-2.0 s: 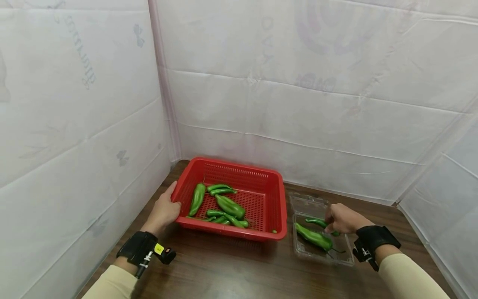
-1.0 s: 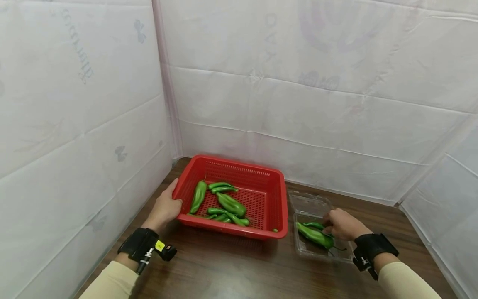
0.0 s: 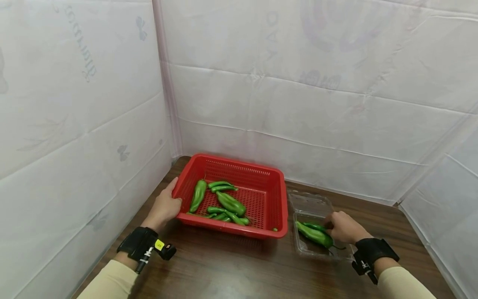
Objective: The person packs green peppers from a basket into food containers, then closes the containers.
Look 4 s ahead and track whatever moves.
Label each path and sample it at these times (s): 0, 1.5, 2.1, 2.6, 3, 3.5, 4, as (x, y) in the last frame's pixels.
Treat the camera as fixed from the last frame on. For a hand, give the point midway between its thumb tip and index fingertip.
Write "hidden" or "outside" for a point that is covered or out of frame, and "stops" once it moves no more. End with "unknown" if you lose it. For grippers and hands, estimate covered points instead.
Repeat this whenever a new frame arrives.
right hand: (318, 232) (317, 226) (309, 209) (294, 190) (279, 183) (253, 186) (234, 195)

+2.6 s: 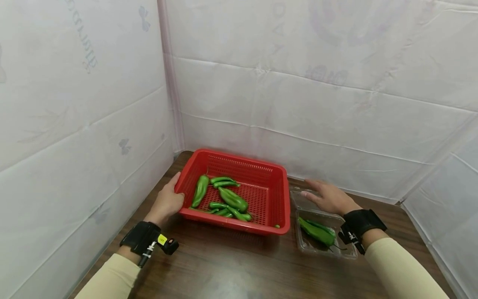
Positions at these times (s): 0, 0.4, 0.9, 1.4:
right hand: (297, 188) (282, 180) (255, 182) (236, 192)

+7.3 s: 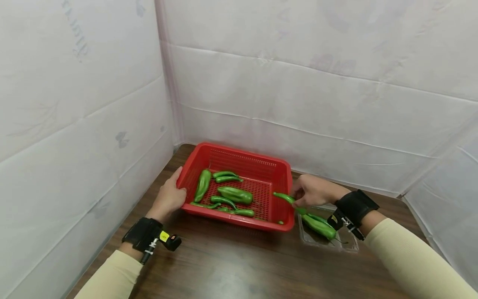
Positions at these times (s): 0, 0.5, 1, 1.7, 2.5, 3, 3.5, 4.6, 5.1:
long curved green pepper: (291, 200) (311, 206) (327, 212) (325, 214) stops
right hand: (288, 208) (311, 213) (329, 215) (327, 218) (325, 219) (324, 220) (324, 220) (317, 206) (303, 183)

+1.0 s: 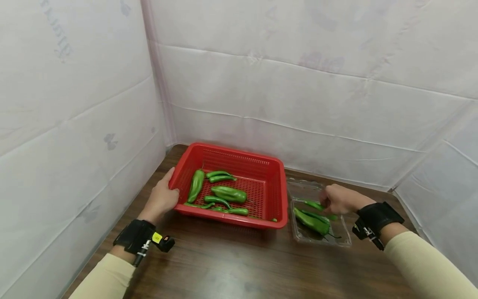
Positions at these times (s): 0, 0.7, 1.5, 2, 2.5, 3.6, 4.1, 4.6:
right hand: (322, 210) (320, 214) (318, 215) (318, 216) (318, 217) (311, 203) (296, 180) (263, 170)

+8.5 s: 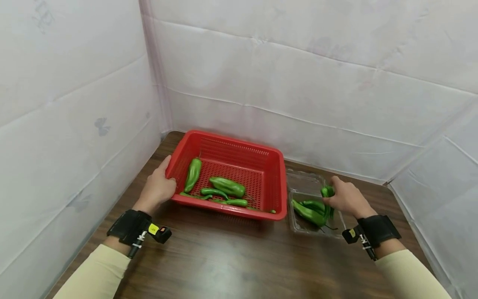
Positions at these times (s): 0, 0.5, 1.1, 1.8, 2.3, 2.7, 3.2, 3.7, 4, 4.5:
pair of slim green peppers: (329, 202) (332, 208) (326, 205) (326, 213) (329, 213) (330, 215) (329, 212) (331, 214) stops
right hand: (320, 193) (324, 199) (317, 203) (319, 216) (324, 219) (327, 221) (320, 218) (326, 216) (327, 221) (329, 215)

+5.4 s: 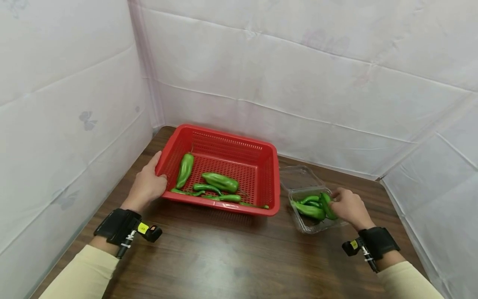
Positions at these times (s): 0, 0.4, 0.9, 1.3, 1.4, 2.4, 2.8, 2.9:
right hand: (326, 201) (335, 207) (324, 210) (323, 209) (324, 207) (286, 174) (248, 163) unknown

